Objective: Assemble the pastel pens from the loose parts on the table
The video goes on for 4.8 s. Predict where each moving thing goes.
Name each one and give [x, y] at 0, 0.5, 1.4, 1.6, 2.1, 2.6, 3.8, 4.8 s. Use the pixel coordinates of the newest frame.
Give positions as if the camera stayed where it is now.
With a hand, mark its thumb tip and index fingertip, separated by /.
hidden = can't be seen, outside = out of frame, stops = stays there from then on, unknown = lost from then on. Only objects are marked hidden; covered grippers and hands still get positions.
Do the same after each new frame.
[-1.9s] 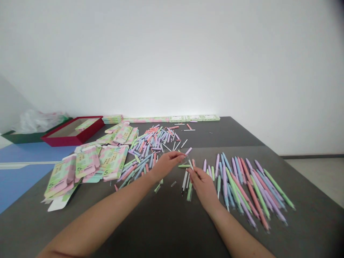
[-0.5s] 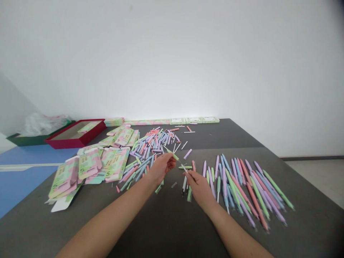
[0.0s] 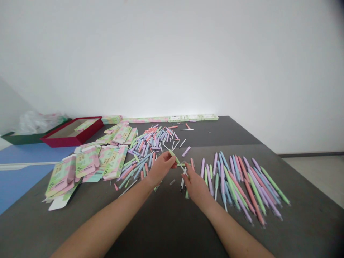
green pen rear barrel: [175, 158] [172, 160] [171, 160] [171, 161] [177, 164] [180, 168] [185, 165] [169, 169]
left hand: [176, 157]/[177, 160] [175, 159]/[176, 162] [176, 160]/[175, 163] [175, 161]/[175, 164] [181, 164]/[180, 167] [184, 170]/[184, 173] [188, 169]/[188, 174] [174, 170]/[176, 173]
right hand: [185, 174]/[185, 164] [184, 176]/[183, 166] [184, 175]/[184, 181] [185, 175]/[185, 181] [186, 175]/[184, 179] [187, 182]/[186, 161] [184, 174]/[183, 178] [180, 179]/[177, 182]

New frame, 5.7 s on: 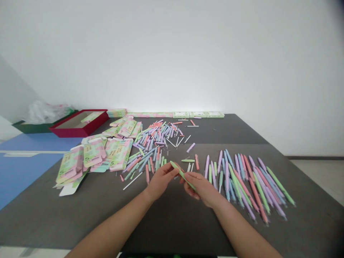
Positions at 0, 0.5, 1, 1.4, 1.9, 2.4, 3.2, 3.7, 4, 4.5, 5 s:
green pen front barrel with refill: [189, 183] [192, 187] [203, 173] hidden hidden hidden [206, 154] stops
green pen rear barrel: [176, 168] [177, 170] [188, 156] [207, 143] hidden hidden [207, 144] stops
purple pen barrel: [191, 148] [191, 148] [191, 148] [191, 148] [191, 148] [187, 148] [162, 157] [157, 162] [160, 177] [157, 162] [169, 169]
white ink refill: hidden hidden hidden [178, 142] [178, 142] [178, 142] [170, 142] [173, 141] [181, 138] [185, 141] [186, 153]
left hand: [179, 169]/[182, 173] [179, 171]/[182, 174] [180, 168]/[183, 167] [178, 170]/[182, 169] [178, 170]/[183, 171] [174, 168]/[179, 166] [166, 161]/[168, 157] [163, 165]/[165, 160] [165, 175]/[168, 173] [164, 159]/[169, 160] [173, 166]/[176, 163]
right hand: [183, 175]/[181, 183] [183, 176]/[183, 183] [194, 158]/[192, 165] [209, 146]/[212, 144] [201, 145]/[204, 143] [182, 144]/[183, 144] [170, 142]/[172, 140] [174, 142]/[175, 145] [180, 144]/[182, 146] [181, 148]/[182, 150] [185, 158]/[186, 161]

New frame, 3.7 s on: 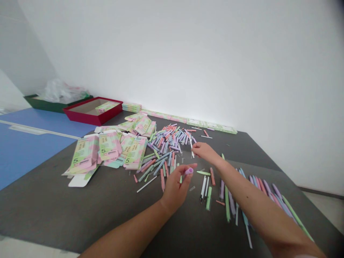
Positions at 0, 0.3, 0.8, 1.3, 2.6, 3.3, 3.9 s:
purple pen barrel: [189, 171] [199, 191] [187, 171] [193, 180] [191, 188] stops
white ink refill: [192, 148] [209, 149] [220, 154] [213, 166] [197, 177] stops
pink pen front barrel: [162, 181] [162, 181] [162, 181] [162, 181] [163, 178] [194, 227] [209, 226]
left hand: [191, 174]/[192, 169] [198, 187]/[200, 186] [189, 167]/[193, 169] [195, 176]/[195, 173] [154, 171]/[153, 174] [189, 227]/[196, 218] [203, 228]/[210, 216]
right hand: [193, 150]/[193, 153] [207, 155]/[208, 158] [213, 160]/[213, 163] [211, 171]/[211, 175] [164, 185]/[167, 185] [187, 220]/[181, 206] [200, 221]/[191, 209]

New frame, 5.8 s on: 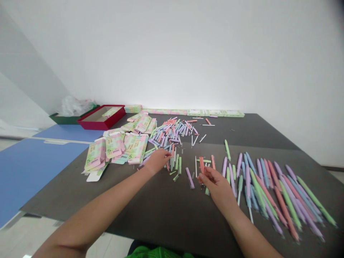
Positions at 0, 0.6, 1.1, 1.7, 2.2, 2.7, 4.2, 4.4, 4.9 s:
pink pen front barrel: [202, 166] [202, 165] [195, 169] [197, 169] [205, 164] [203, 165] [201, 165] [204, 164] [208, 163]
white ink refill: hidden hidden [184, 152] [193, 159] [204, 152] [201, 152] [200, 153] [202, 152] [207, 150]
left hand: [170, 156]/[170, 157] [177, 152]/[176, 151] [183, 147]/[183, 153] [191, 159]/[192, 159] [181, 145]/[180, 147] [190, 137]/[190, 140] [202, 146]/[201, 148] [196, 142]/[197, 142] [164, 132]/[164, 133]
right hand: [200, 175]/[198, 171] [201, 174]/[199, 170] [196, 179]/[193, 175] [197, 177]/[194, 173] [203, 171]/[201, 168] [202, 173]/[200, 170] [201, 173]/[198, 168] [203, 171]/[200, 167] [206, 170]/[203, 166]

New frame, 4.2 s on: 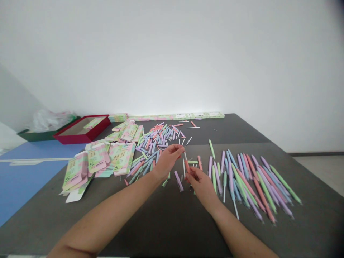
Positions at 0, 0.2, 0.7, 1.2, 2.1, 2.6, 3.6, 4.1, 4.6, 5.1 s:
pink pen front barrel: [188, 168] [189, 167] [193, 165] [194, 166] [195, 165] [192, 166] [184, 169] [188, 171] [191, 174] [188, 177]
white ink refill: [185, 156] [187, 154] [191, 153] [193, 154] [194, 153] [190, 154] [179, 159] hidden hidden hidden
pink pen rear barrel: hidden hidden hidden hidden hidden [158, 127] [170, 148] [177, 156] [175, 161] [177, 163]
left hand: [186, 149]/[185, 151] [179, 146]/[181, 146] [151, 140]/[151, 140] [143, 142]/[143, 144] [155, 135]/[152, 134] [163, 132]/[163, 135] [177, 153]/[177, 153] [183, 160]/[184, 162] [182, 164]/[184, 166] [183, 167]/[185, 170]
right hand: [188, 175]/[185, 171] [189, 173]/[187, 170] [191, 172]/[190, 168] [191, 173]/[191, 170] [192, 172]/[191, 169] [190, 173]/[188, 171] [187, 177]/[184, 174] [189, 172]/[185, 171] [187, 175]/[186, 171] [187, 175]/[182, 180]

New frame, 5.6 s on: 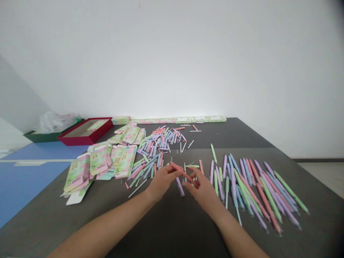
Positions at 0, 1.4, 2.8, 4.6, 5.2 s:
pink pen front barrel: [191, 181] [202, 196] hidden hidden hidden
pink pen rear barrel: [177, 168] [188, 173] hidden hidden hidden
pink pen front barrel: hidden hidden hidden [158, 164] [182, 163]
left hand: [183, 170]/[186, 172] [191, 177]/[195, 178] [159, 172]/[163, 167] [145, 164]/[149, 161] [161, 164]/[161, 166]
right hand: [187, 181]/[186, 176] [197, 180]/[193, 188] [189, 191]/[185, 185] [159, 169]/[161, 169] [181, 171]/[178, 174]

